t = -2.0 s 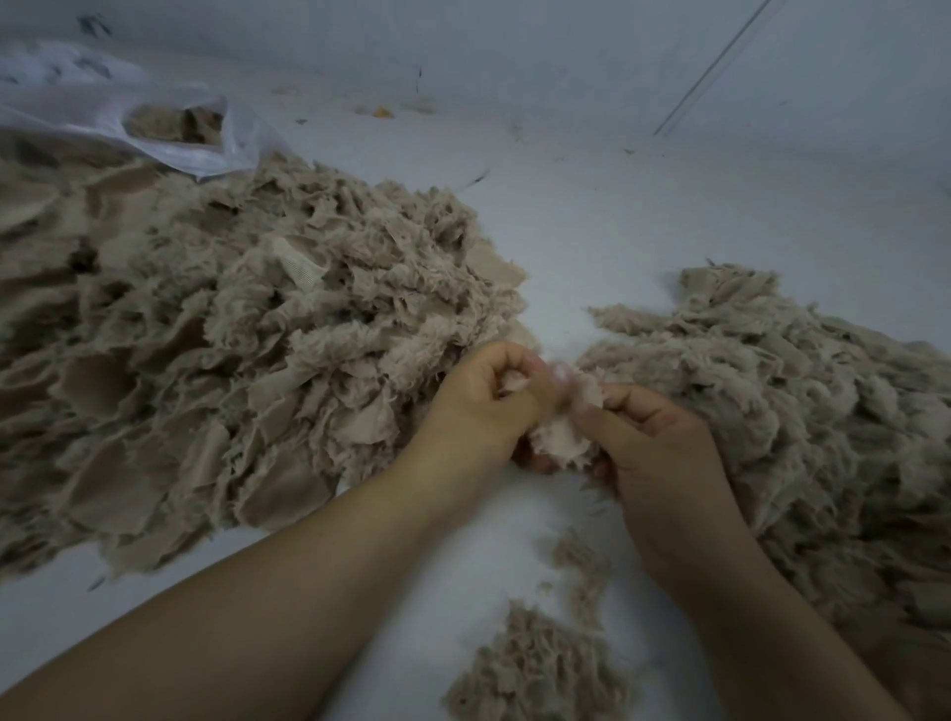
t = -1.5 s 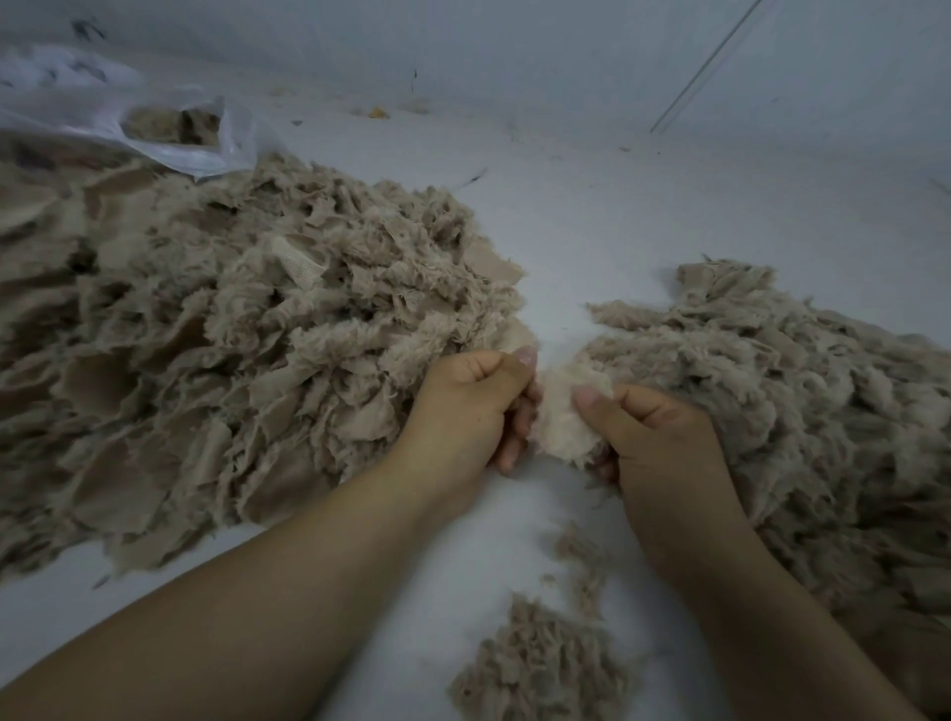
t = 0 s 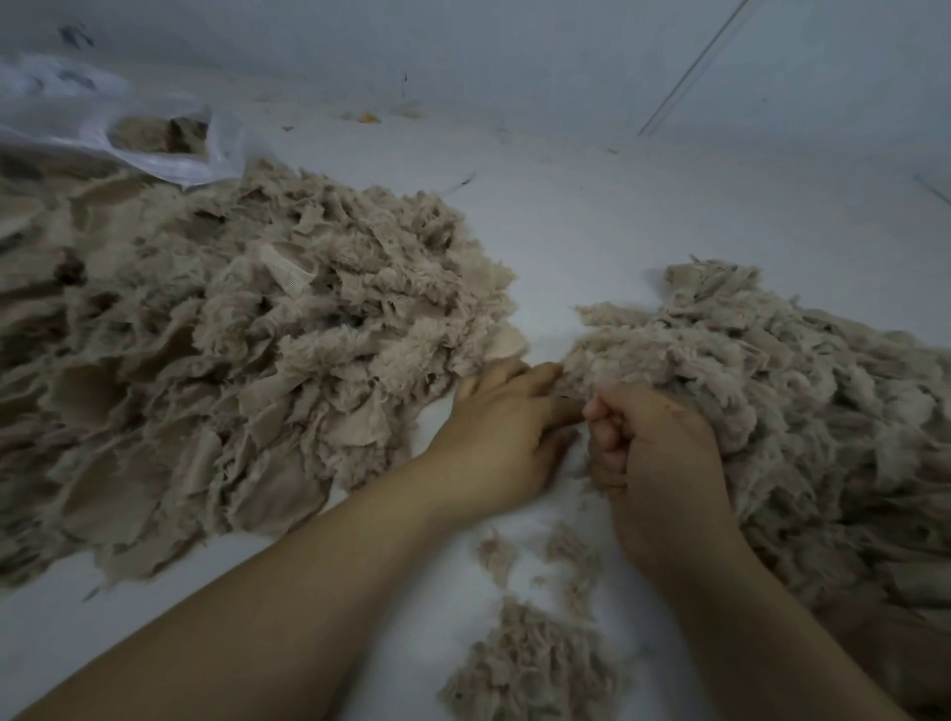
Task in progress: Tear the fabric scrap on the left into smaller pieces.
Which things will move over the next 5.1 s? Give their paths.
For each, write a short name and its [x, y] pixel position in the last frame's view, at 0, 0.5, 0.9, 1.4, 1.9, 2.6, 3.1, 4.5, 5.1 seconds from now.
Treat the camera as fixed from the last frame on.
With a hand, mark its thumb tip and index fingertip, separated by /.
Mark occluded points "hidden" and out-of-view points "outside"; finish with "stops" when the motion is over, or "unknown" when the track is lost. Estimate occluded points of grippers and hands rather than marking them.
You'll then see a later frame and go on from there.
beige fabric scrap: hidden hidden hidden [553, 382] [547, 380] [551, 455] [542, 440] hidden hidden
left hand: [567, 424]/[587, 405] [562, 437]/[560, 425] [561, 424]/[572, 421] [539, 386]/[526, 373] [560, 377]/[542, 364] [580, 395]/[553, 402] [530, 370]/[542, 380] [570, 389]/[587, 315] [562, 406]/[571, 405]
right hand: [598, 391]/[592, 420] [616, 376]/[593, 354] [616, 370]/[594, 351] [635, 390]/[618, 364] [555, 384]/[556, 380] [564, 400]/[564, 377] [556, 404]/[555, 382] [619, 371]/[602, 388] [643, 364]/[622, 348]

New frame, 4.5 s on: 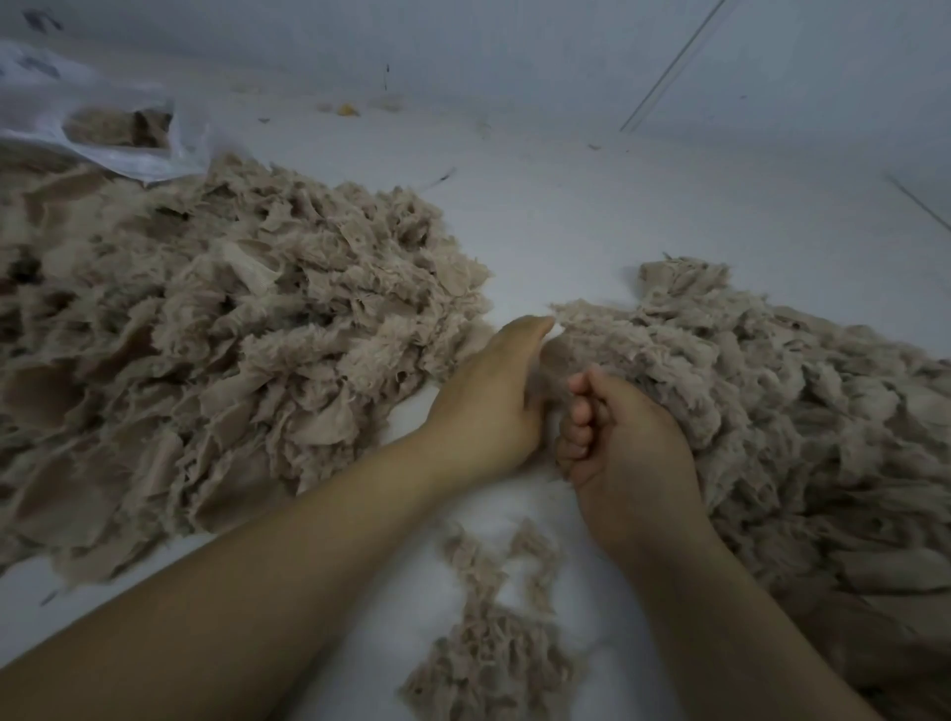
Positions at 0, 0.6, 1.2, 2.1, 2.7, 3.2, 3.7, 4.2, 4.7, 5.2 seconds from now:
beige fabric scrap: hidden [550, 384] [547, 401] [528, 424] [537, 387] [548, 398] [551, 385] hidden hidden hidden
left hand: [539, 387]/[556, 313] [532, 404]/[540, 403] [555, 409]/[543, 372] [517, 390]/[516, 412] [500, 375]/[506, 379] [532, 375]/[520, 348] [540, 394]/[512, 440] [537, 419]/[536, 399] [578, 470]/[568, 431] [534, 467]/[534, 482]
right hand: [585, 370]/[567, 387] [608, 363]/[590, 347] [594, 394]/[583, 359] [571, 370]/[565, 358] [564, 355]/[566, 404] [528, 378]/[512, 396] [551, 373]/[531, 395] [598, 364]/[575, 387] [610, 359]/[587, 378] [638, 354]/[614, 367]

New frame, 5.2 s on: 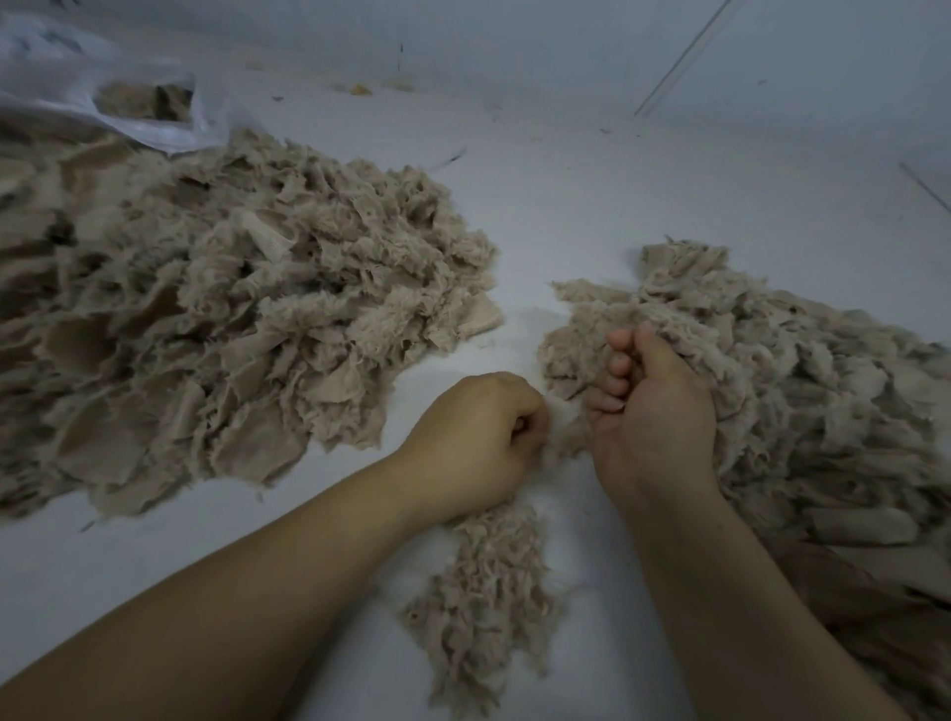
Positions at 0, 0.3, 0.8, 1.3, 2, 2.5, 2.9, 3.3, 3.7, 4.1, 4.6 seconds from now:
beige fabric scrap: hidden hidden hidden [544, 421] [554, 366] [546, 366] [562, 373] [540, 379] [545, 377] [567, 372] [556, 367]
left hand: [530, 431]/[529, 445] [490, 438]/[491, 450] [566, 364]/[557, 320] [537, 411]/[502, 423] [546, 387]/[544, 356] [521, 335]/[518, 362] [544, 361]/[565, 386] [534, 321]/[537, 343] [525, 333]/[523, 354] [519, 330]/[512, 360] [551, 376]/[521, 388]
right hand: [632, 327]/[607, 338] [613, 355]/[604, 351] [605, 370]/[613, 359] [601, 380]/[602, 357] [564, 341]/[566, 360] [558, 347]/[546, 354] [562, 328]/[573, 384] [543, 345]/[545, 381] [551, 346]/[533, 381] [572, 342]/[556, 358] [559, 337]/[544, 361]

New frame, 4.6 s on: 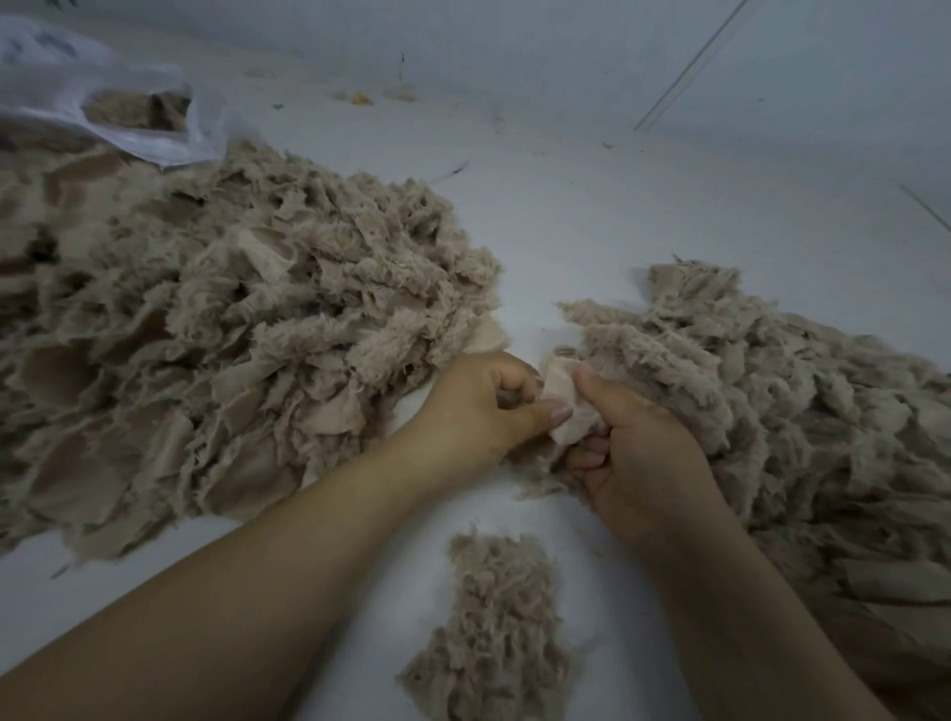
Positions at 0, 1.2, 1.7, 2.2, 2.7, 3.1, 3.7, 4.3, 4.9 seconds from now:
beige fabric scrap: [568, 398] [561, 385] [513, 320] hidden hidden hidden hidden hidden hidden
pale beige fabric scrap: hidden [478, 478] [478, 478] [475, 492] [539, 403] [548, 388] [537, 399] [548, 408] [535, 413]
left hand: [562, 408]/[530, 420] [558, 381]/[535, 417] [487, 326]/[505, 344] [503, 456]/[510, 426] [513, 372]/[526, 372] [542, 339]/[533, 350] [494, 331]/[520, 352] [472, 327]/[496, 351] [500, 335]/[508, 368]
right hand: [571, 366]/[556, 392] [567, 370]/[559, 404] [578, 367]/[556, 397] [568, 375]/[552, 396] [558, 381]/[548, 363] [544, 380]/[552, 414] [555, 377]/[520, 408] [548, 385]/[559, 434] [545, 378]/[534, 435]

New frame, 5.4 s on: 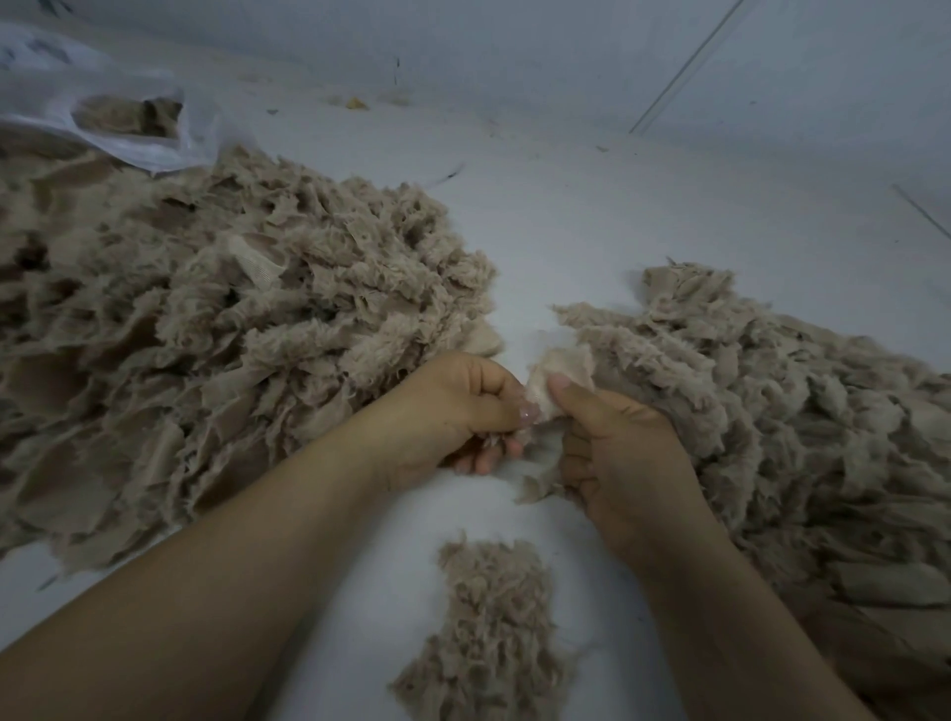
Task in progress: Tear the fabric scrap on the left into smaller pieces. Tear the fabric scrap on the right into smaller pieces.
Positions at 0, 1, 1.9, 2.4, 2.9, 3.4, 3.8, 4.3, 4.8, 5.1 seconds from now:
pale beige fabric scrap: [559, 381] [429, 262] [349, 231] stops
beige fabric scrap: hidden hidden hidden hidden [546, 431] [493, 371] [548, 420] [527, 416] [556, 384] [553, 383]
left hand: [533, 412]/[520, 427] [448, 297]/[467, 318] [488, 455]/[478, 463] [555, 466]/[518, 420] [529, 440]/[515, 454] [494, 359]/[476, 368] [513, 416]/[535, 413] [523, 360]/[518, 397] [529, 384]/[506, 420] [552, 374]/[509, 414]
right hand: [550, 374]/[543, 420] [583, 362]/[565, 423] [608, 355]/[591, 403] [605, 356]/[585, 399] [597, 368]/[568, 389] [591, 376]/[564, 387] [561, 364]/[563, 403] [528, 401]/[548, 423] [570, 376]/[581, 404] [564, 375]/[573, 409]

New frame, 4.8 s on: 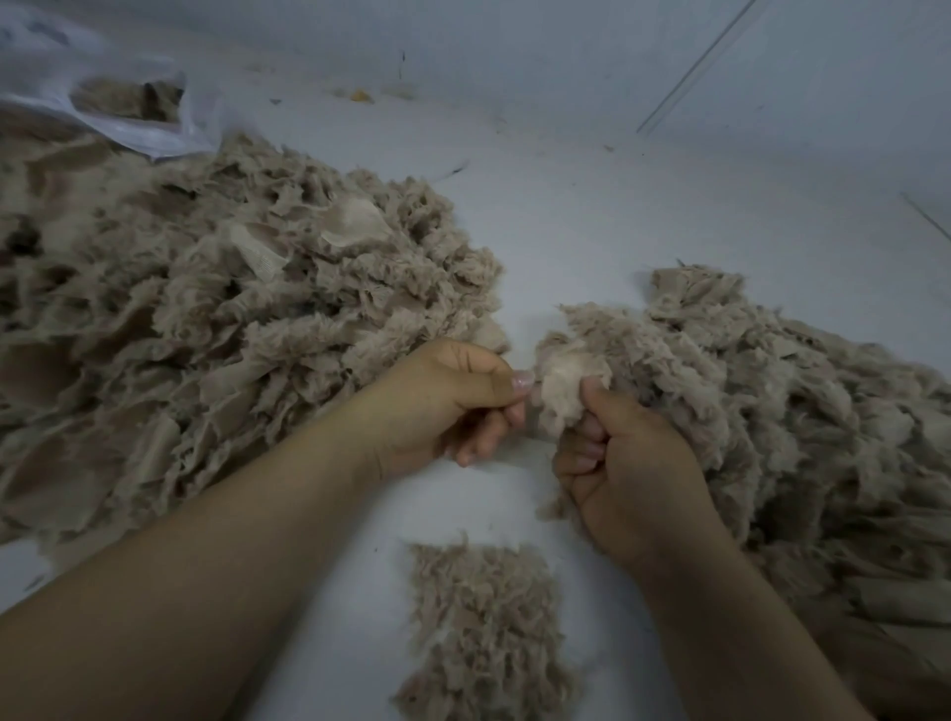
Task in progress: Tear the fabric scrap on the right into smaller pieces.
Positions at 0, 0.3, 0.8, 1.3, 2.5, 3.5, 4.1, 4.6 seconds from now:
beige fabric scrap: [566, 387] [563, 386] [557, 391] [560, 389] [543, 414] hidden hidden hidden
small beige fabric scrap: hidden hidden hidden hidden hidden [550, 402] [541, 395] [538, 386]
left hand: [539, 385]/[514, 422] [563, 376]/[518, 416] [563, 444]/[514, 460] [585, 456]/[518, 485] [552, 390]/[526, 431] [537, 401]/[561, 380] [533, 389]/[534, 360] [544, 388]/[537, 383]
right hand: [580, 378]/[592, 407] [574, 377]/[583, 412] [573, 379]/[591, 432] [572, 371]/[536, 426] [551, 381]/[538, 423] [556, 380]/[538, 384] [539, 388]/[547, 412] [548, 397]/[551, 433]

